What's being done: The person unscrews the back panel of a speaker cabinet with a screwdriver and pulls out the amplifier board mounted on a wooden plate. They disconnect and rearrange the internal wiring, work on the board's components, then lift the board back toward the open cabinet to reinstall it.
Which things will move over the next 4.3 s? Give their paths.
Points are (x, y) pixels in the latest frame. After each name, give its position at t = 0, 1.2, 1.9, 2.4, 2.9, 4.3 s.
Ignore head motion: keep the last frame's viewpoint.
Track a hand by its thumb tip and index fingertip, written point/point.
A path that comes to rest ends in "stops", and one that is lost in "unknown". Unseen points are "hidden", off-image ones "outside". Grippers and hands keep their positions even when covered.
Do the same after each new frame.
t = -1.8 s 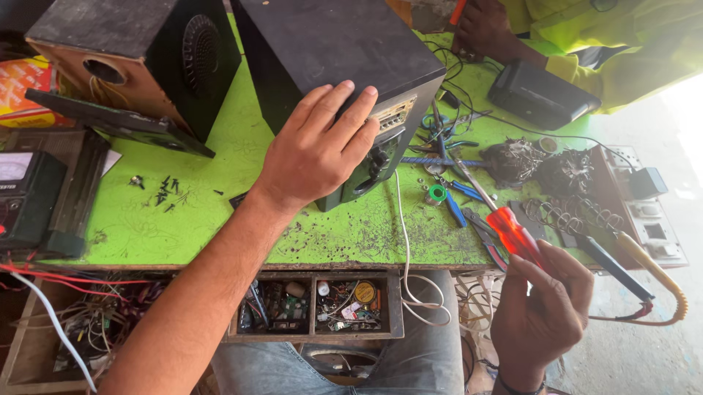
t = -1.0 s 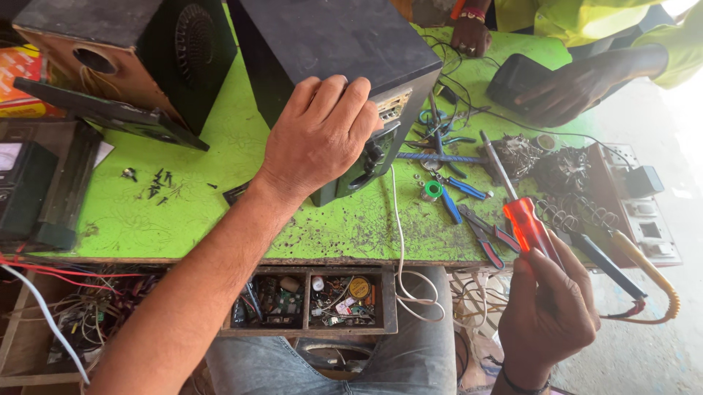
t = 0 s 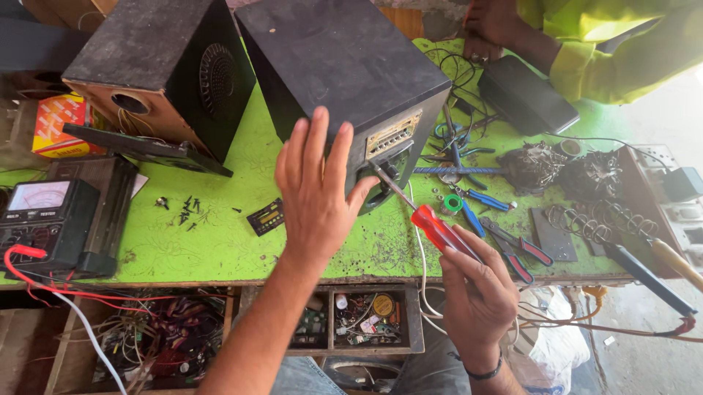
left hand: (374, 185)/(347, 139) (373, 171)/(359, 129) (377, 171)/(364, 128) (375, 168)/(365, 127) (380, 170)/(369, 133) (381, 169)/(381, 155)
right hand: (443, 256)/(450, 245) (462, 263)/(493, 225) (454, 254)/(461, 231) (453, 269)/(509, 232) (438, 276)/(506, 231) (463, 259)/(482, 221)

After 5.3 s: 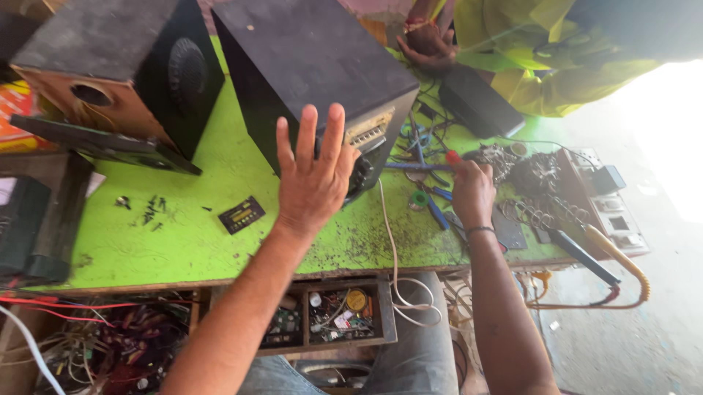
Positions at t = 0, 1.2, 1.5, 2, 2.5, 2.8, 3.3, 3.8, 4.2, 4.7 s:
black speaker cabinet with control knobs: (316, 79) (316, 79) (316, 79) (316, 79) (316, 79) (316, 79) (316, 79) (316, 85) (313, 83) (313, 106)
left hand: (358, 150)/(337, 153) (363, 145)/(358, 123) (360, 154)/(354, 151) (357, 149)/(348, 140) (364, 170)/(360, 173) (407, 235)/(400, 233) (403, 219)/(399, 214) (324, 141)/(327, 123) (320, 147)/(325, 130) (242, 157)/(233, 145)
right hand: (460, 177)/(457, 167) (413, 110)/(406, 103) (414, 118)/(405, 112) (401, 124)/(401, 114) (392, 127)/(391, 124) (433, 131)/(435, 126) (410, 159)/(414, 153) (347, 144)/(375, 105) (376, 146)/(395, 118) (429, 273)/(429, 265)

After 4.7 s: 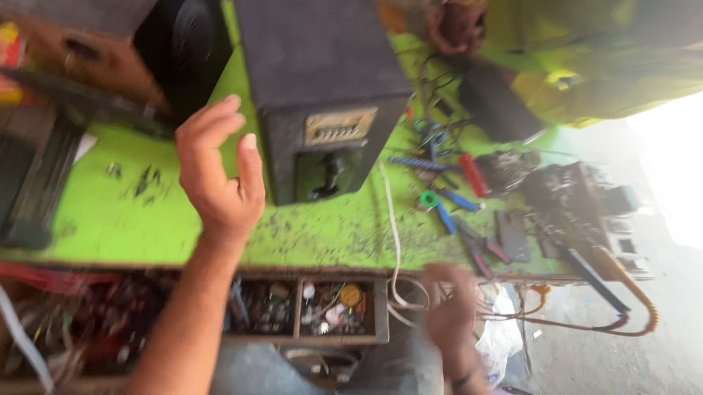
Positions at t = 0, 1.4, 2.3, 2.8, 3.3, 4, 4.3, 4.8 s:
left hand: (247, 137)/(238, 123) (170, 277)/(166, 274) (358, 265)/(349, 263) (348, 272)/(338, 265) (344, 249)/(340, 233) (329, 285)/(334, 282) (340, 293)/(333, 292) (355, 257)/(340, 253)
right hand: (426, 275)/(427, 267) (316, 320)/(311, 314) (357, 260)/(355, 240) (366, 274)/(359, 265) (365, 258)/(356, 242) (352, 288)/(352, 279) (350, 286)/(343, 273) (378, 262)/(371, 251)

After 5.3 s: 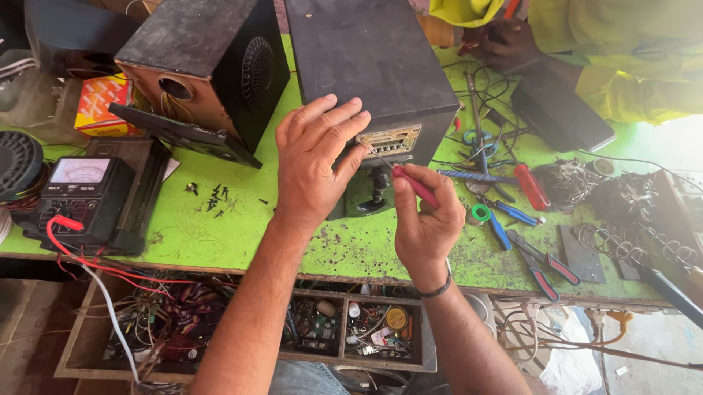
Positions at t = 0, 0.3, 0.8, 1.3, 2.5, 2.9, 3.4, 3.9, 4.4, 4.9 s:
small pink-handled screwdriver: (399, 172) (399, 171) (397, 172) (401, 165) (382, 201) (485, 126) (458, 179) (437, 171) (444, 162) (465, 193)
left hand: (371, 149)/(367, 115) (371, 150)/(367, 116) (371, 149)/(367, 117) (370, 149)/(359, 123) (360, 164)/(354, 140) (358, 147)/(354, 136) (346, 147)/(351, 137) (346, 147)/(351, 138) (346, 147)/(350, 140) (364, 159)/(349, 148)
right hand: (399, 179)/(408, 170) (405, 176)/(407, 168) (400, 178)/(401, 169) (411, 169)/(402, 159) (403, 192)/(395, 183) (482, 149)/(489, 127) (460, 196)/(467, 178) (430, 177)/(435, 168) (458, 169)/(452, 160) (481, 192)/(473, 182)

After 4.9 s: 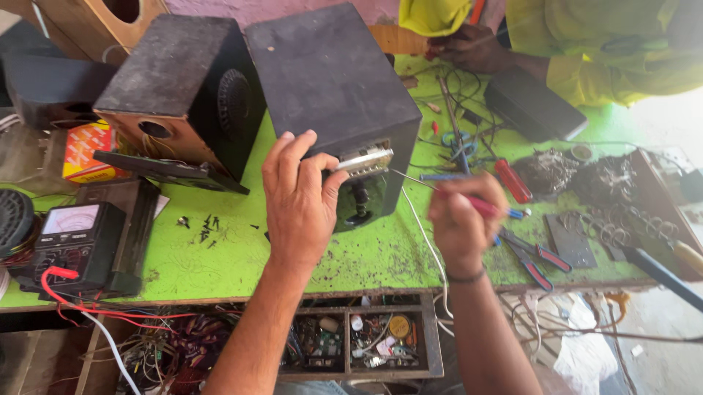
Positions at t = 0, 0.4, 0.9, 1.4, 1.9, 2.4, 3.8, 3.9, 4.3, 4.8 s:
small pink-handled screwdriver: (448, 194) (434, 150) (446, 186) (415, 216) (413, 240) (394, 233) (390, 235) stops
circuit board module with beige faceplate: (364, 162) (363, 164) (374, 203) (362, 213) (355, 220) stops
left hand: (347, 174)/(331, 164) (345, 164)/(335, 161) (359, 219)/(346, 213) (352, 222)/(341, 221) (330, 172)/(322, 164) (366, 146)/(356, 151) (361, 138)/(358, 125) (358, 149)/(356, 136) (318, 180)/(320, 172) (314, 172)/(311, 158)
right hand: (463, 192)/(455, 183) (382, 159)/(397, 151) (396, 211)/(409, 196) (380, 238)/(389, 229) (409, 248)/(415, 221) (388, 240)/(394, 221) (379, 250)/(387, 237) (378, 251)/(386, 238) (374, 254)/(381, 242) (375, 199)/(390, 173)

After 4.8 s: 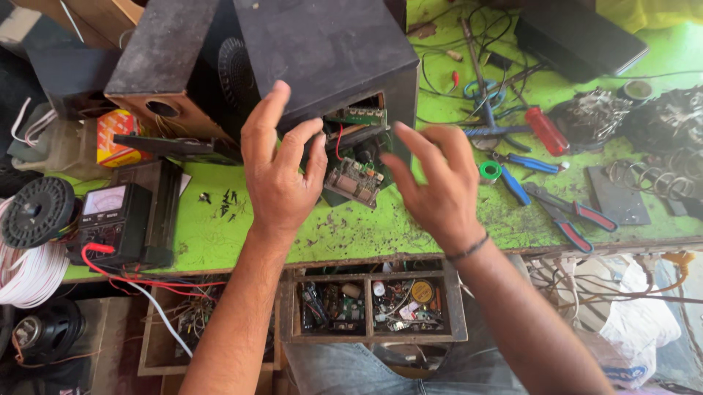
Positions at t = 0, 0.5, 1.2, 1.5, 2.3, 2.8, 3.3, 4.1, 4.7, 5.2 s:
narrow circuit board with digital display: (360, 114) (372, 117) (375, 137) (373, 132) (364, 132) (364, 132) (375, 130) (384, 126) (391, 130) (391, 127)
left hand: (323, 138)/(317, 123) (340, 141)/(330, 120) (357, 159)/(346, 149) (355, 157)/(344, 150) (300, 161)/(301, 152) (348, 144)/(337, 148) (375, 151)/(357, 138) (381, 150)/(371, 130) (380, 149)/(377, 132) (382, 144)/(376, 132)
right hand: (390, 162)/(404, 131) (403, 121)/(398, 92) (406, 127)/(403, 125) (409, 132)/(413, 120) (582, 334)/(591, 320) (604, 282)/(607, 260) (608, 272)/(609, 255) (505, 273)/(510, 264) (435, 122)/(434, 115) (434, 124)/(436, 117)

